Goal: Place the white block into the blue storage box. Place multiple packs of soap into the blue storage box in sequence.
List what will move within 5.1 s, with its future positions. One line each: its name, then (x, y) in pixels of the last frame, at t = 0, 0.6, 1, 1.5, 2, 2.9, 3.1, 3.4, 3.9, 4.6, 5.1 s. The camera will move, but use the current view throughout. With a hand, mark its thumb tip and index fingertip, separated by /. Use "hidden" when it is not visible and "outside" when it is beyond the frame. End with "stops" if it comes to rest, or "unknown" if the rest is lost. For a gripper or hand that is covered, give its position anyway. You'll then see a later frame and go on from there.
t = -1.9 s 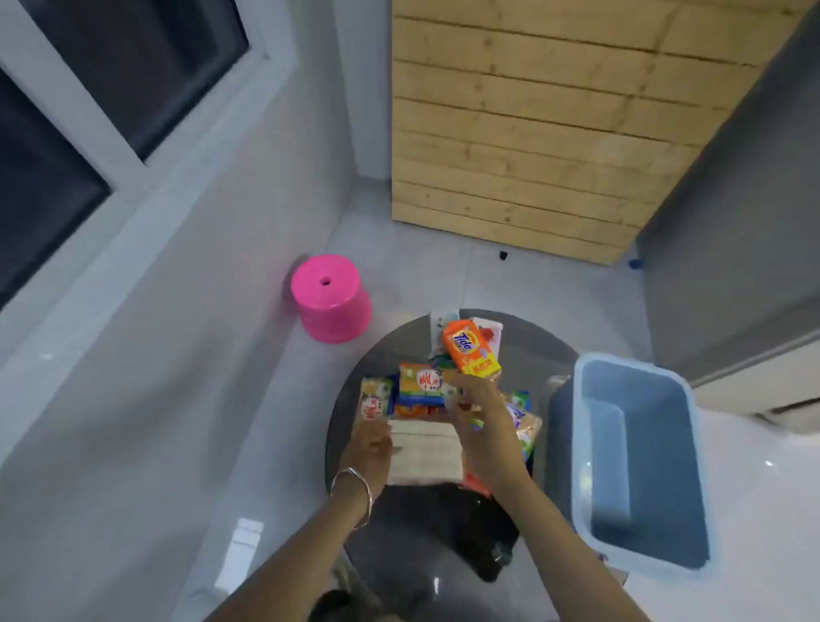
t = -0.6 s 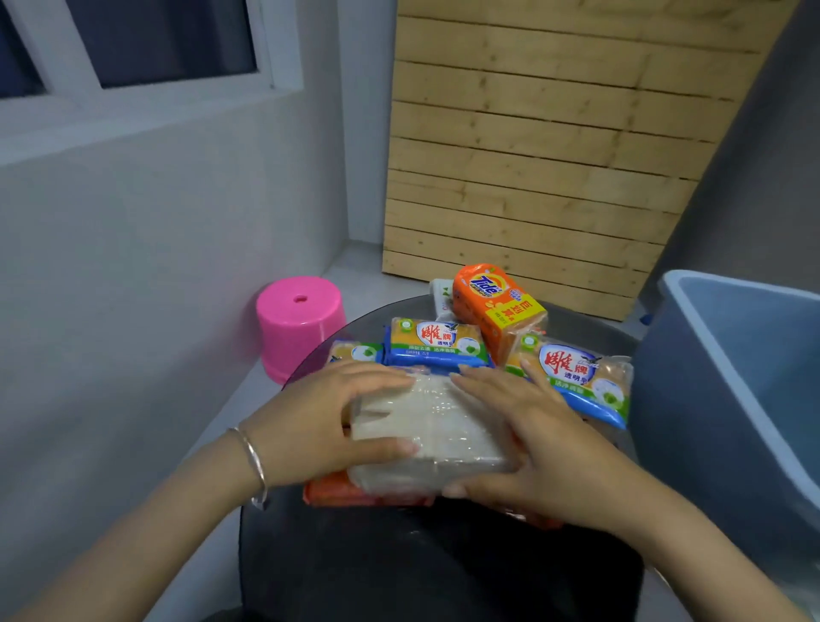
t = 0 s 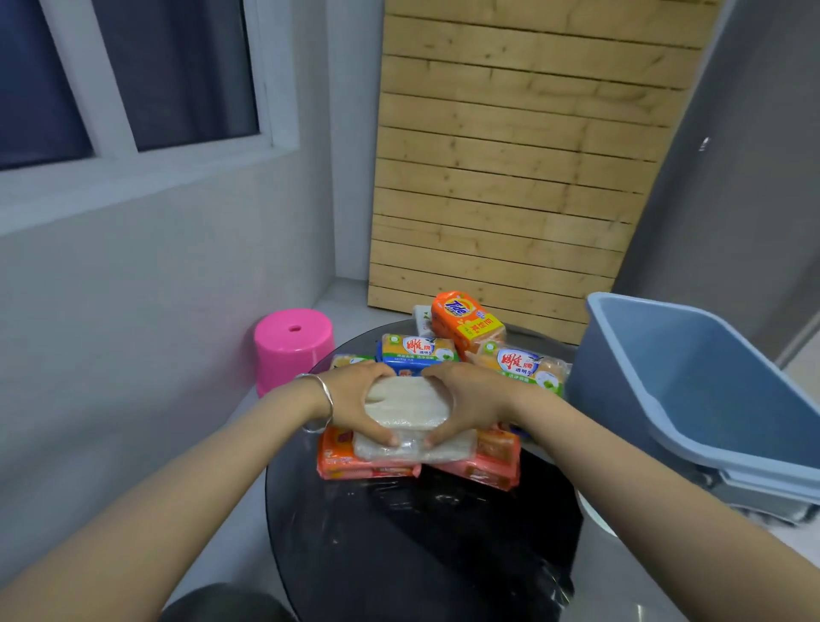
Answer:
white plastic-wrapped block: (410, 415) (404, 430) (406, 424) (627, 286) (814, 323) (649, 384) (669, 384) stops
thick yellow and blue soap pack: (523, 369) (523, 369) (523, 369) (523, 369) (523, 369) (523, 369) (523, 369) (523, 369) (524, 371) (698, 284) (736, 340)
left hand: (400, 443)/(397, 386) (381, 452)/(383, 388) (384, 444)/(382, 382) (538, 283)/(521, 219) (619, 307)/(617, 318) (620, 339)/(632, 332) (620, 337)/(619, 329) (562, 345)/(547, 318) (536, 406)/(527, 353) (707, 296)/(613, 217) (719, 298)/(636, 258)
right hand: (420, 440)/(417, 373) (397, 446)/(393, 376) (396, 442)/(393, 380) (549, 314)/(534, 263) (711, 345)/(699, 292) (622, 416)/(608, 359) (633, 381)/(620, 334) (637, 311)/(619, 288) (602, 355)/(585, 329) (752, 262)/(686, 263) (733, 311)/(687, 315)

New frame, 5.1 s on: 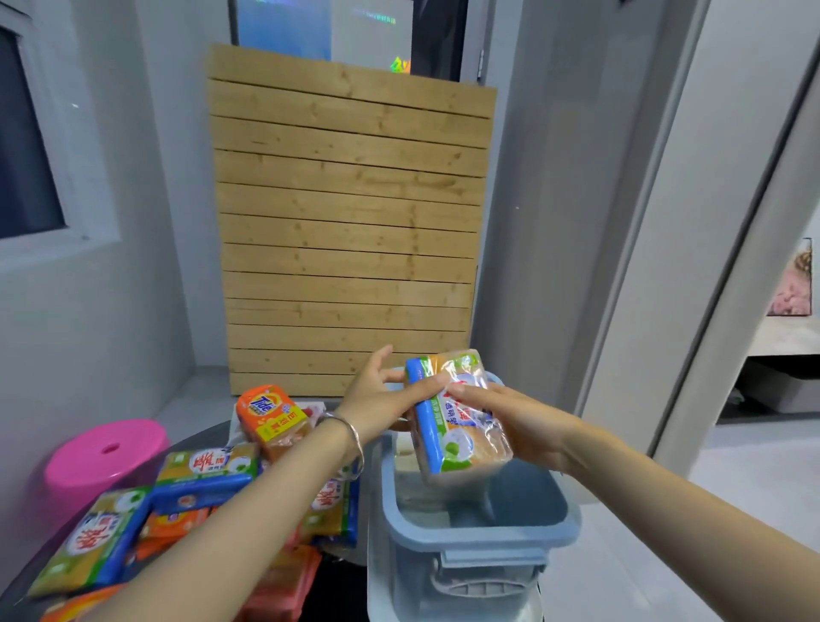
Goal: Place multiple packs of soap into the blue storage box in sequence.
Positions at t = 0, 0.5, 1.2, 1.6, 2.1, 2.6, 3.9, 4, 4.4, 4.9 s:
thick yellow and blue soap pack: (457, 414) (433, 490) (429, 507) (425, 514) stops
orange Tide soap pack: (273, 419) (273, 419) (273, 419) (276, 416) (287, 418) (295, 393) (478, 451) (464, 458) (474, 456) (476, 497)
left hand: (442, 377)/(396, 341) (409, 431)/(413, 435) (404, 430)/(406, 427) (293, 447)/(280, 410) (286, 456)/(261, 388) (295, 424)/(267, 344) (409, 444)/(393, 378) (408, 444)/(393, 380) stops
right hand: (446, 390)/(430, 393) (422, 465)/(419, 494) (430, 501)/(436, 515) (360, 400)/(356, 399) (288, 406)/(292, 410) (293, 374)/(309, 374) (449, 419)/(456, 422) (441, 428)/(450, 436) (447, 430)/(454, 437) (454, 478)/(465, 481)

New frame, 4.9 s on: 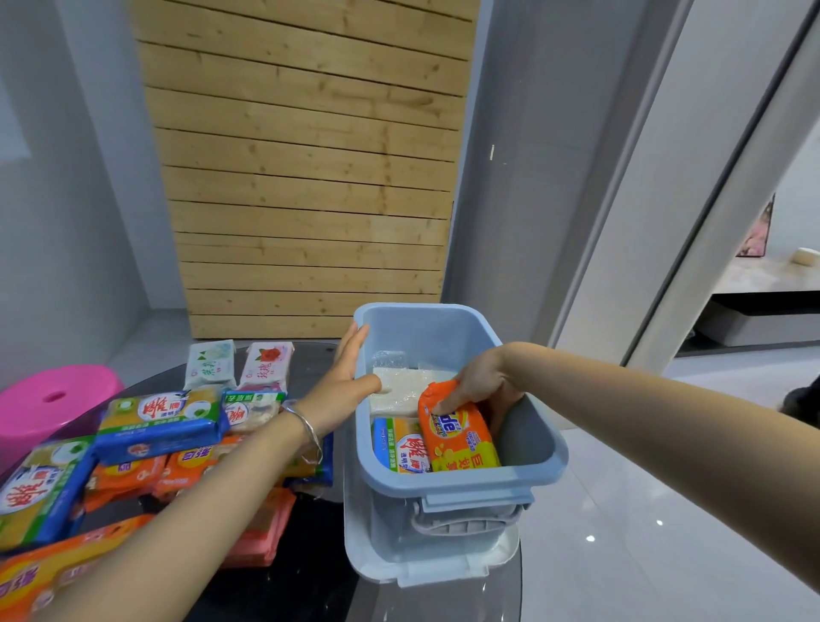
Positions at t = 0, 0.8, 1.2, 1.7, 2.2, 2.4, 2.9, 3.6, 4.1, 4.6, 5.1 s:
orange Tide soap pack: (456, 432) (468, 462) stops
yellow and blue soap pack: (159, 422) (159, 422) (159, 422) (159, 422) (156, 436) (152, 413) (331, 287) (396, 392) stops
yellow and blue soap pack: (38, 491) (38, 491) (38, 491) (61, 487) (68, 472) (37, 455) (213, 346) (285, 340) (411, 327) (448, 376) (443, 394)
left hand: (381, 382)/(370, 322) (370, 405)/(382, 346) (298, 369)/(295, 345) (92, 479)/(65, 434) (84, 505)/(47, 457) (65, 476)/(29, 458) (231, 341)/(232, 355) (301, 333)/(293, 343) (422, 320)/(415, 330) (387, 368)/(372, 321) (385, 363)/(379, 323)
right hand: (433, 415)/(444, 417) (424, 386)/(432, 382) (350, 334)/(343, 336) (136, 426)/(177, 381) (137, 463)/(172, 401) (116, 432)/(167, 377) (294, 267)/(322, 287) (390, 359)/(399, 380) (415, 371)/(398, 275) (449, 414)/(419, 334) (443, 433)/(415, 366)

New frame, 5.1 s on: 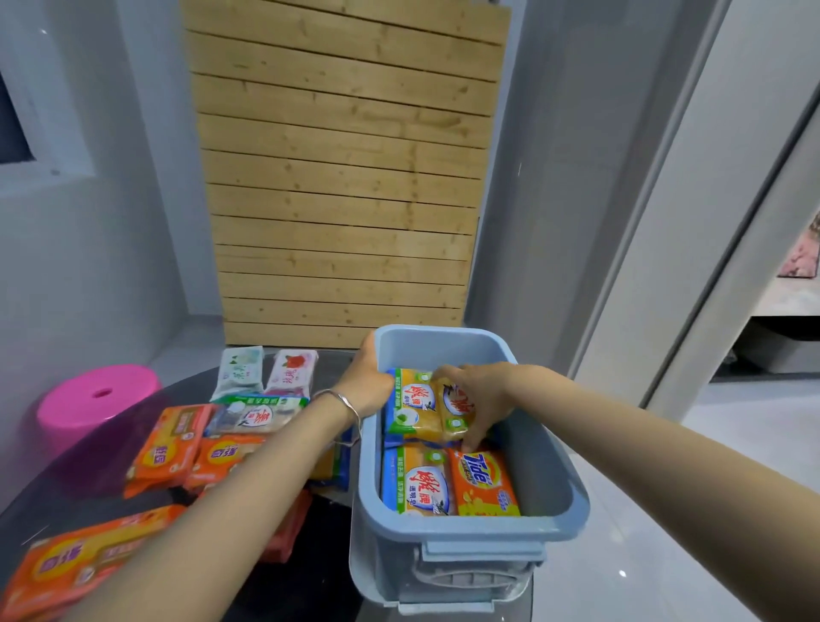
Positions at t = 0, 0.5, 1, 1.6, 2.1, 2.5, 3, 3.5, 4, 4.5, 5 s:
yellow and blue soap pack: (332, 463) (332, 463) (325, 449) (316, 433) (312, 435) (255, 359) (438, 372) (421, 475) stops
pale soap pack with green and blue edge: (256, 415) (256, 415) (256, 415) (259, 416) (266, 414) (226, 364) (281, 362) (341, 365) (428, 379) (498, 453) (485, 471)
left hand: (402, 373)/(398, 334) (377, 366)/(341, 345) (200, 472)/(197, 438) (261, 429)/(255, 391) (274, 434)/(263, 380) (254, 351)/(236, 361) (295, 334)/(296, 354) (344, 330)/(352, 347) (432, 347)/(435, 345) (426, 395)/(386, 344) (404, 390)/(381, 358)
right hand: (456, 445)/(432, 378) (418, 435)/(411, 390) (240, 464)/(262, 411) (282, 454)/(345, 435) (303, 427)/(341, 424) (249, 347)/(293, 329) (420, 345)/(446, 326) (419, 453)/(426, 450) (437, 326)/(426, 334) (479, 418)/(489, 420) (462, 440)/(460, 435)

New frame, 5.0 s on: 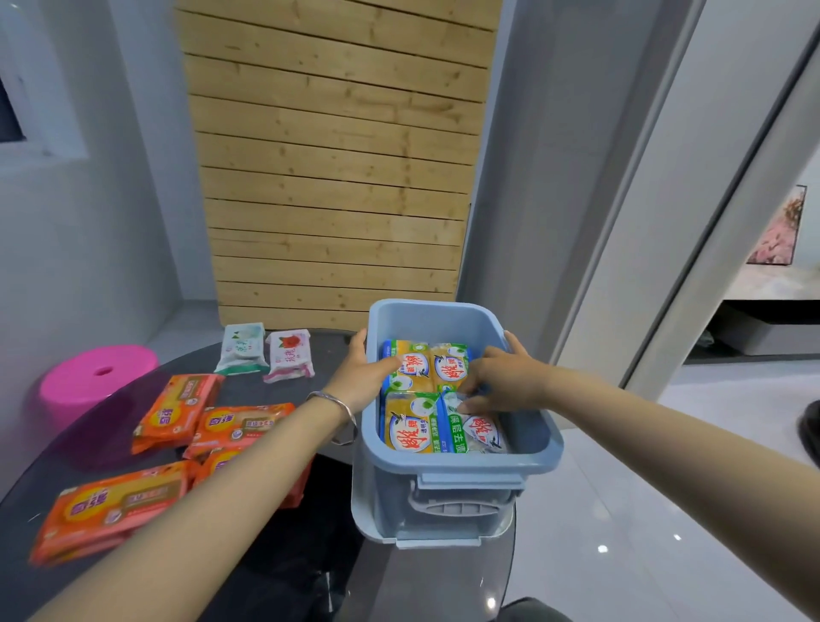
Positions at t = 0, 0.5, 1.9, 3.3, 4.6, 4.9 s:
orange soap pack: (109, 510) (109, 510) (121, 431) (427, 332) (456, 356) (456, 356)
orange soap pack: (275, 478) (275, 478) (263, 427) hidden (410, 351) (410, 351)
left hand: (401, 355)/(379, 328) (298, 371)/(298, 362) (170, 400)/(156, 414) (426, 304)/(430, 321) (336, 336)/(343, 317) (208, 389)/(179, 386)
right hand: (453, 400)/(451, 397) (409, 351)/(406, 356) (216, 429)/(255, 382) (417, 371)/(403, 277) (382, 338)/(371, 304) (257, 403)/(267, 357)

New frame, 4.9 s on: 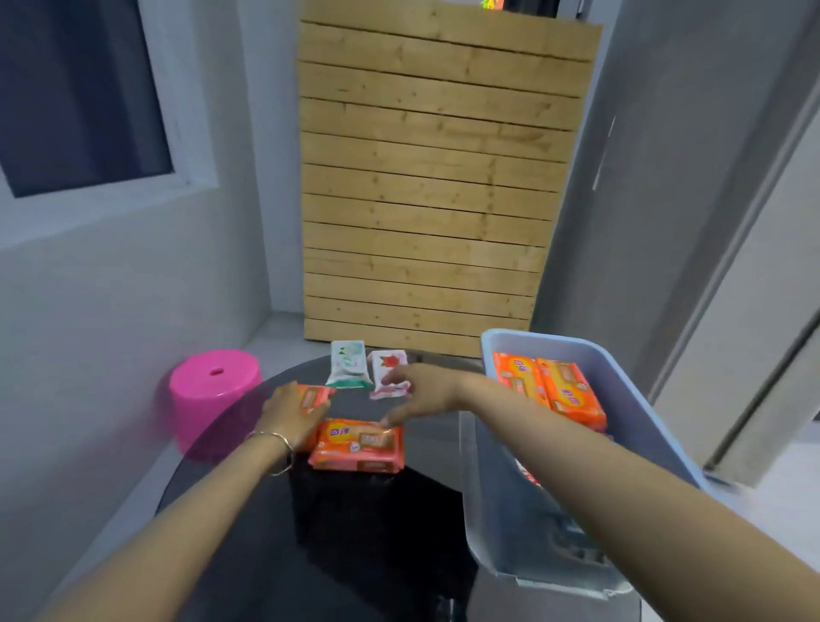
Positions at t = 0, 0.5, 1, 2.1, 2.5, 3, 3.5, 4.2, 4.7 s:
orange soap pack: (307, 410) (293, 416) (274, 443) (512, 372) (554, 384) (631, 421) (603, 465) (613, 459) (619, 454)
orange soap pack: (359, 445) (350, 447) (345, 460) (543, 455) (549, 465) (550, 464) (539, 452) (549, 445) (549, 445)
left hand: (327, 401)/(299, 395) (318, 436)/(277, 415) (303, 438)/(293, 445) (517, 352)/(515, 363) (556, 370)/(558, 377) (594, 429)/(553, 383) (573, 473)/(550, 406) (372, 382)/(366, 364) (341, 367)/(328, 367)
right hand: (381, 421)/(383, 377) (366, 480)/(382, 424) (327, 459)/(350, 441) (532, 414)/(527, 433) (594, 336)/(586, 361) (616, 368)/(598, 364) (571, 422)/(563, 424) (397, 351)/(409, 366) (377, 366)/(395, 382)

